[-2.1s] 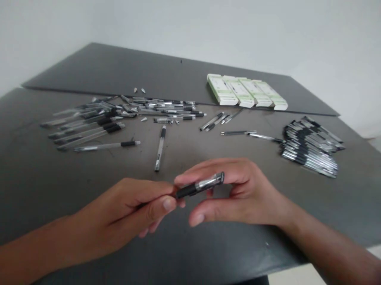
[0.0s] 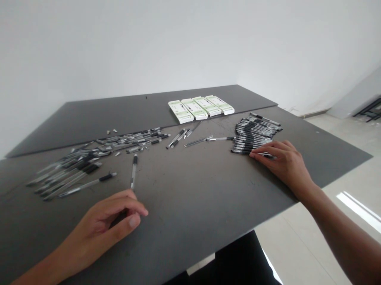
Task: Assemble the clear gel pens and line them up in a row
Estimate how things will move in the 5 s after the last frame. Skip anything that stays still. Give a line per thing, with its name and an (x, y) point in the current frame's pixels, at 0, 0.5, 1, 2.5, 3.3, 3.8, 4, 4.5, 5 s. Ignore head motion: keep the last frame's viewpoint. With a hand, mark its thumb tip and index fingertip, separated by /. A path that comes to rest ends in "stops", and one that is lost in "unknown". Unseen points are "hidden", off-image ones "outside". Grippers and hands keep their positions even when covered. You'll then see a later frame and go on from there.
clear pen barrel with black grip: (89, 184) (89, 184) hidden (93, 180) (93, 178) (88, 177) (103, 188) (110, 200) (111, 199)
thin black ink refill: hidden hidden hidden hidden hidden (121, 128) (126, 137) (132, 149) (134, 149)
left hand: (142, 213)/(145, 219) (143, 208)/(143, 222) (108, 175)/(109, 186) (95, 179)/(99, 179) (92, 178)/(97, 179) (88, 180)/(93, 179) (103, 189)/(109, 189) (114, 197)/(116, 200) (115, 196)/(118, 199)
right hand: (254, 154)/(253, 153) (252, 157)/(255, 154) (208, 163)/(210, 158) (126, 145)/(131, 145) (125, 146)/(130, 148) (111, 123)/(123, 130) (111, 125)/(134, 135) (132, 150)/(125, 151) (132, 152)/(127, 155)

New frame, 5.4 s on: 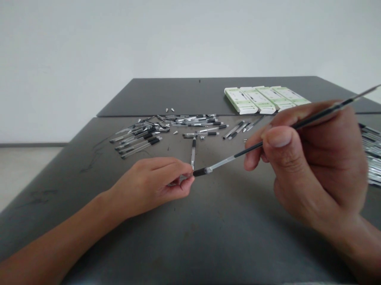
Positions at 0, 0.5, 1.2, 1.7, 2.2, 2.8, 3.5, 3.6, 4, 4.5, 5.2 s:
clear pen barrel with black grip: (183, 177) (183, 176) (182, 174) (192, 194) (191, 192) (188, 187) (196, 196) (200, 198) (212, 201) (212, 204) (212, 205)
thin black ink refill: (289, 131) (281, 131) (188, 171) hidden hidden hidden hidden hidden hidden hidden hidden
small silver cone pen tip: (176, 132) (176, 132) (176, 132) (176, 132) (176, 132) (175, 131) (233, 145) (245, 151) (236, 165) (226, 168) (227, 170)
left hand: (187, 174)/(188, 179) (185, 171)/(186, 176) (185, 171)/(185, 175) (197, 192)/(197, 194) (194, 189)/(191, 195) (190, 184)/(191, 189) (195, 193)/(198, 198) (198, 197)/(201, 202) (205, 203)/(207, 209) (206, 206)/(208, 210) (206, 208)/(206, 211)
right hand: (270, 134)/(263, 135) (267, 131)/(259, 134) (216, 167)/(217, 136) (233, 132)/(238, 139) (184, 136)/(182, 135) (176, 131)/(176, 131) (225, 133)/(226, 146) (242, 140)/(239, 153) (238, 156)/(226, 161) (227, 161)/(218, 164) (227, 163)/(219, 166)

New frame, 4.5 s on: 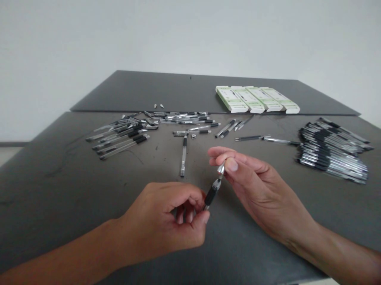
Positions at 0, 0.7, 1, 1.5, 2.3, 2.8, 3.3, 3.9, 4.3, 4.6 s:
clear pen barrel with black grip: (205, 208) (205, 209) (205, 208) (207, 206) (209, 208) (215, 209) stops
small silver cone pen tip: (221, 169) (222, 171) (215, 175) (213, 170) (208, 173) (217, 171) (216, 173) (215, 173) (217, 178) (218, 182)
left hand: (198, 211)/(200, 215) (199, 213)/(199, 216) (199, 211)/(199, 215) (200, 208)/(201, 215) (206, 215)/(209, 223) (218, 218)/(218, 232) (218, 216)/(220, 233) (218, 215)/(220, 232) (216, 214)/(217, 230) (215, 218)/(218, 229)
right hand: (222, 161)/(212, 164) (223, 164)/(214, 167) (214, 171)/(207, 174) (216, 173)/(196, 167) (205, 180)/(187, 177) (217, 179)/(196, 180) (217, 181)/(195, 184) (215, 180)/(195, 180) (213, 186)/(202, 185) (213, 190)/(203, 189)

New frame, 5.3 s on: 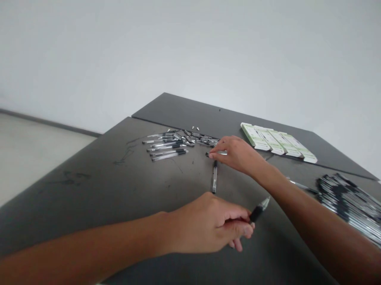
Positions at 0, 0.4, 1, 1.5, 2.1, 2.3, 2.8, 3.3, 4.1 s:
clear pen barrel with black grip: (247, 223) (246, 225) (245, 224) (236, 211) (231, 212) (233, 216) (234, 217) (233, 214) (247, 213)
small silver cone pen tip: (266, 203) (269, 205) (267, 203) (263, 195) (263, 208) (266, 212) hidden hidden hidden
clear pen cap with black clip: (211, 155) (211, 155) (212, 152) (278, 189) (293, 205) (290, 207) (277, 211) (265, 208) (270, 210)
left hand: (251, 229)/(252, 243) (250, 233)/(249, 247) (250, 232)/(251, 244) (241, 217)/(239, 222) (238, 214)/(239, 218) (239, 219)/(244, 222) (238, 220)/(242, 223) (235, 217)/(239, 219) (242, 218)/(240, 233)
right hand: (212, 154)/(210, 152) (213, 155)/(214, 155) (211, 154)/(209, 154) (274, 193)/(265, 183) (285, 212)/(279, 199) (281, 215)/(274, 202) (270, 218)/(263, 207) (269, 211)/(252, 199) (258, 235)/(251, 203)

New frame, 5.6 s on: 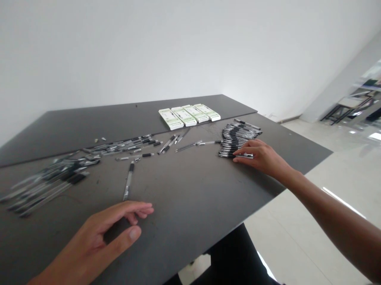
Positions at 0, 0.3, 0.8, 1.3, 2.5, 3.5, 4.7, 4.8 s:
clear pen barrel with black grip: (129, 180) (129, 180) (129, 180) (129, 180) (130, 182) (95, 190) (117, 191) (119, 194)
thin black ink refill: (188, 146) (188, 146) (188, 146) (188, 146) (188, 146) (188, 146) (174, 135) (164, 129)
left hand: (143, 222)/(148, 210) (143, 220)/(148, 211) (83, 173)/(80, 182) (61, 185)/(60, 188) (114, 176)/(115, 187) (99, 171)/(99, 193) (112, 183)/(120, 190) (116, 188)/(125, 190)
right hand: (236, 159)/(234, 155) (241, 160)/(239, 155) (145, 181)/(145, 175) (130, 180)/(118, 181) (129, 191)/(128, 191) (198, 143)/(199, 141) (169, 138)/(173, 139) (159, 129)/(162, 129)

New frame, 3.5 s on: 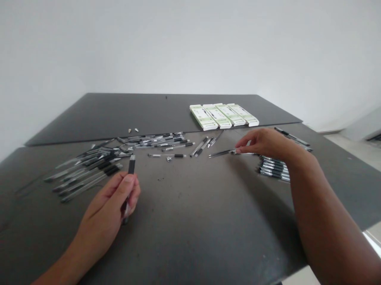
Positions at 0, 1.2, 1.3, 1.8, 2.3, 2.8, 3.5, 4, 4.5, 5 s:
clear pen barrel with black grip: (129, 188) (151, 193) (153, 198) (160, 219) (160, 218) (164, 212) (162, 206) (168, 210) (174, 206) (173, 207)
thin black ink refill: (224, 152) (215, 141) (212, 134) (200, 153) (201, 156) (165, 207) hidden hidden hidden hidden
left hand: (138, 172)/(135, 194) (152, 189)/(157, 197) (155, 196)/(162, 199) (170, 218)/(174, 220) (171, 219)/(173, 219) (165, 214)/(172, 211) (163, 208)/(171, 205) (169, 213)/(175, 216) (172, 216)/(176, 218) (172, 214)/(174, 221)
right hand: (236, 152)/(236, 149) (212, 144)/(212, 145) (209, 135)/(207, 133) (198, 146)/(196, 145) (196, 154)/(193, 150) (205, 153)/(201, 136) (221, 149)/(221, 148) (179, 162)/(176, 159) (168, 162)/(166, 157) (163, 166)/(163, 162)

